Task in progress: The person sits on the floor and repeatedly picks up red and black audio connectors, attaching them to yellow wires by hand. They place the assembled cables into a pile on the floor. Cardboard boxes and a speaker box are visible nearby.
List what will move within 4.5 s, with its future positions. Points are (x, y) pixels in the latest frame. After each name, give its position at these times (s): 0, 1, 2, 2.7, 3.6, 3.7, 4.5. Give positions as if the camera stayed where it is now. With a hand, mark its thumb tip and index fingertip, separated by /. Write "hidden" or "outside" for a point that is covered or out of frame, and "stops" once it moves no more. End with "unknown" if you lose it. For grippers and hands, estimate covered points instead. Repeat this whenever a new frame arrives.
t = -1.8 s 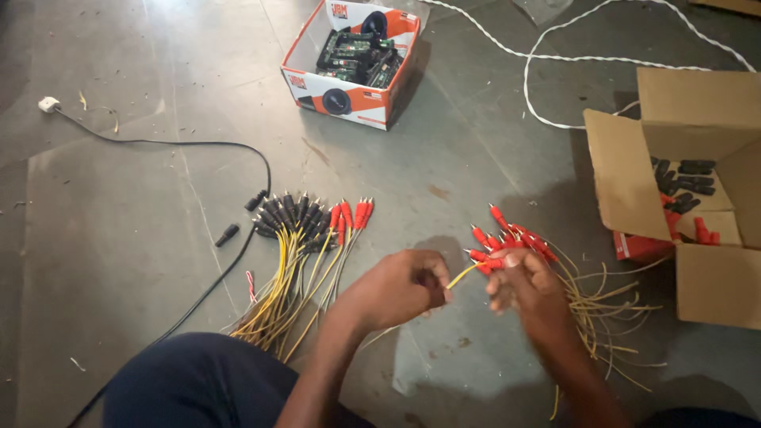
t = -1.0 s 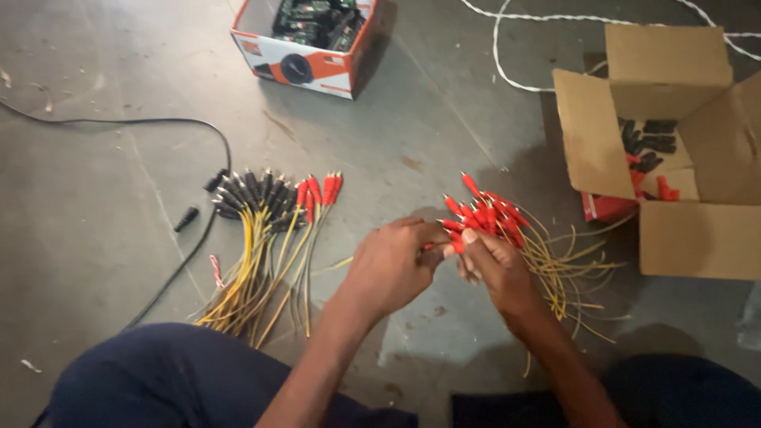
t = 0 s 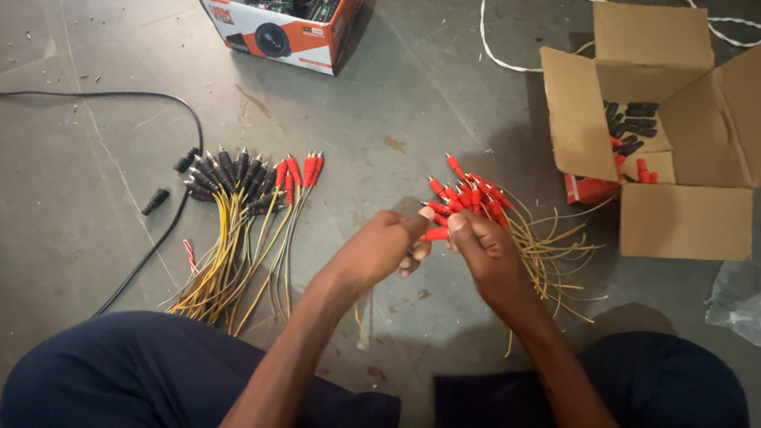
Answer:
yellow wire with red connector: (436, 234) (430, 233) (418, 226) (444, 234) stops
left hand: (434, 213)/(427, 250) (426, 213)/(422, 244) (434, 227)/(430, 222) (428, 237)/(441, 231) (426, 240)/(442, 223) (427, 241)/(442, 225) (422, 245)/(438, 228)
right hand: (456, 220)/(431, 217) (459, 221)/(453, 242) (469, 217)/(465, 244) (462, 217)/(467, 258) (462, 226)/(462, 251) (460, 218)/(468, 253) (458, 220)/(460, 259)

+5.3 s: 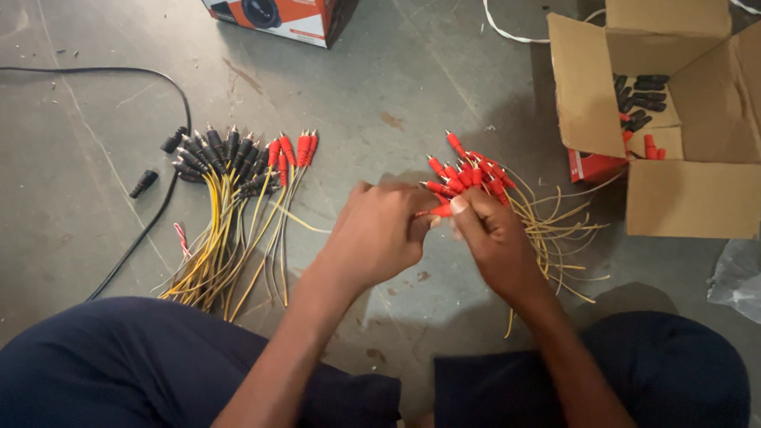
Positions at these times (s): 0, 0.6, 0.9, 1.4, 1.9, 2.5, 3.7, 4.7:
yellow wire with red connector: (442, 210) (446, 206) (509, 187) (493, 153) (503, 159) hidden hidden hidden
yellow wire with red connector: (312, 146) (312, 146) (312, 146) (312, 146) (312, 146) (448, 192) (445, 203) (446, 207)
left hand: (426, 220)/(431, 216) (430, 221)/(424, 223) (455, 208)/(449, 189) (296, 179)/(290, 177) (293, 170)/(290, 162) (408, 227)/(405, 212) (440, 212)/(444, 198) (440, 186)/(415, 235)
right hand: (457, 202)/(451, 224) (472, 195)/(458, 212) (529, 178)/(511, 176) (479, 189)/(491, 157) (463, 203)/(464, 192) (460, 197)/(443, 208) (462, 191)/(452, 224) (462, 192)/(451, 215)

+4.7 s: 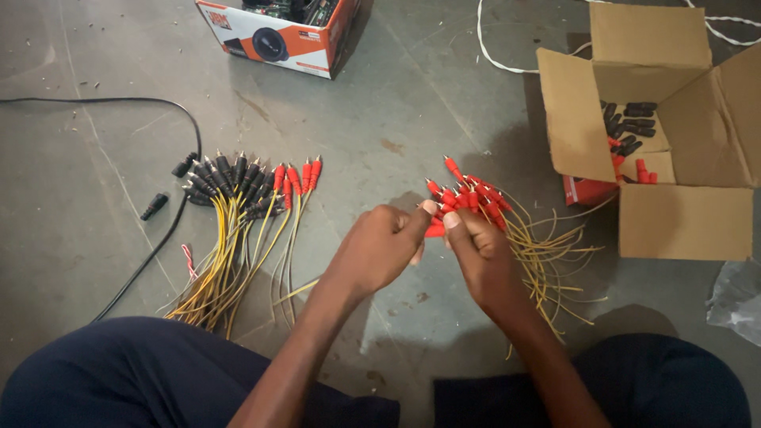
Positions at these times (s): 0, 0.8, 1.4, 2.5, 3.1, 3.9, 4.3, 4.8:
yellow wire with red connector: (434, 231) (414, 229) (414, 222) (428, 231) (427, 237) (425, 239) (422, 241) (429, 249)
left hand: (431, 211)/(409, 257) (436, 230)/(435, 220) (431, 222)/(433, 210) (425, 239)/(431, 224) (417, 240)/(425, 232) (416, 245)/(427, 233) (414, 249)/(420, 233) (412, 259)/(422, 241)
right hand: (452, 216)/(444, 238) (461, 214)/(446, 226) (466, 209)/(453, 227) (447, 226)/(446, 240) (444, 222)/(444, 253) (443, 235)/(441, 245) (438, 225)/(439, 249) (440, 232)/(445, 259)

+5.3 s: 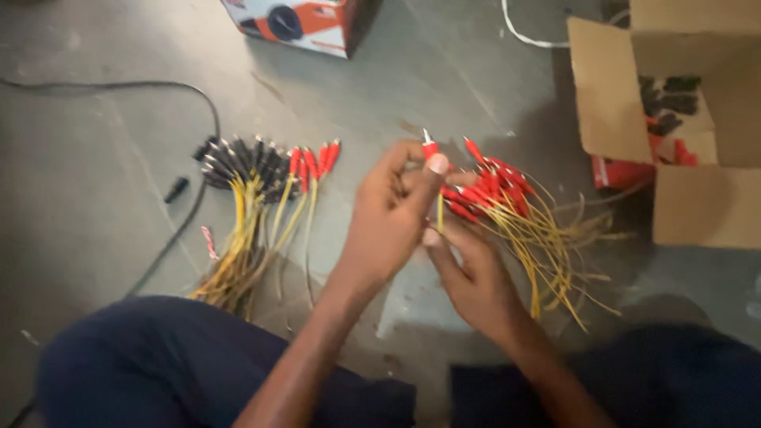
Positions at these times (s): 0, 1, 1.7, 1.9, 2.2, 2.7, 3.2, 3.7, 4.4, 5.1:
yellow wire with red connector: (432, 155) (512, 181) hidden hidden hidden hidden hidden hidden hidden hidden
yellow wire with red connector: (312, 163) hidden (438, 216) (439, 215) (444, 218) (459, 219) (461, 222) (456, 222) (436, 219) (425, 215)
left hand: (437, 158)/(443, 168) (340, 190)/(316, 187) (402, 221)/(413, 186) (419, 222)/(429, 205) (450, 223)/(446, 220) (452, 211)/(435, 243) (457, 208)/(443, 243) (450, 202)/(431, 250) (461, 211)/(463, 204) (455, 207)/(455, 211)
right hand: (424, 238)/(420, 216) (503, 212)/(506, 201) (459, 215)/(438, 214) (459, 218)/(449, 220) (464, 215)/(448, 232) (479, 204)/(455, 213) (480, 209)/(471, 229) (476, 212)/(470, 228) (486, 205)/(479, 221) (483, 211)/(481, 210)

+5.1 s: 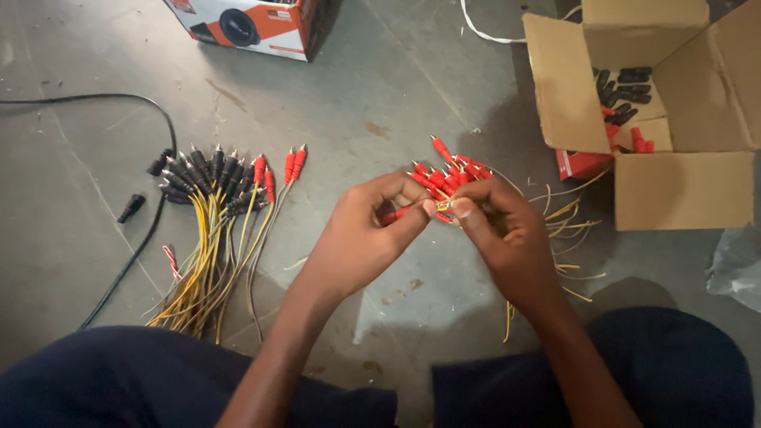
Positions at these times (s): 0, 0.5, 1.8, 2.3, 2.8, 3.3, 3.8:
yellow wire with red connector: (398, 215) (410, 215) (399, 206) (397, 211) (425, 211) (442, 215) (440, 216)
left hand: (428, 206)/(428, 210) (442, 218)/(443, 221) (429, 210)/(429, 210) (431, 213)/(437, 209) (424, 224)/(445, 187) (431, 229)/(444, 203) (422, 223)/(434, 209)
right hand: (458, 208)/(456, 207) (478, 207)/(473, 196) (463, 209)/(464, 201) (483, 202)/(479, 199) (466, 209)/(465, 205) (464, 210)/(459, 222) (467, 214)/(461, 222)

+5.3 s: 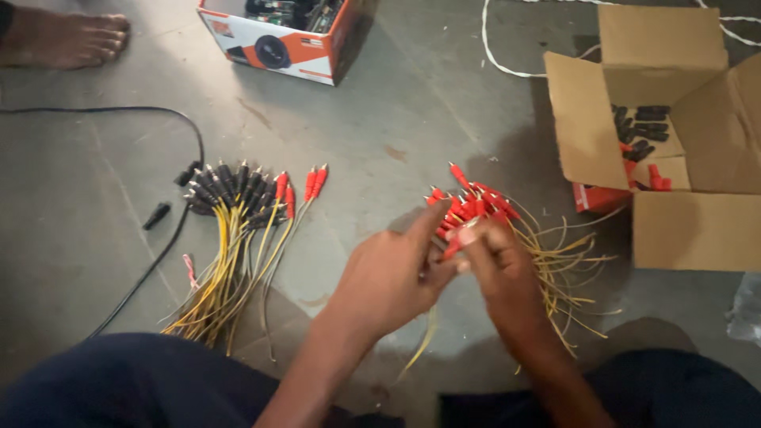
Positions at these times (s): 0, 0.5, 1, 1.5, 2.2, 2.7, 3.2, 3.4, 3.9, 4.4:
yellow wire with red connector: (458, 241) (473, 199) (494, 176) (482, 187) (496, 193) hidden hidden hidden hidden hidden
yellow wire with red connector: (320, 181) (320, 181) (320, 181) (320, 181) (317, 177) (357, 230) (431, 250) (447, 246) (445, 249) (450, 246)
left hand: (454, 264)/(444, 205) (350, 229)/(319, 213) (343, 229)/(305, 213) (354, 229)/(320, 209) (348, 220)/(317, 180) (353, 223)/(341, 218) (419, 257)/(420, 238) (432, 245)/(426, 240) (426, 224)/(422, 269) (443, 230)/(428, 249)
right hand: (471, 230)/(458, 239) (486, 215)/(480, 186) (524, 210)/(509, 160) (499, 206)/(504, 182) (470, 228)/(475, 217) (449, 243)/(451, 230) (441, 240)/(433, 263) (450, 234)/(430, 254) (452, 235)/(433, 247) (450, 235)/(438, 249)

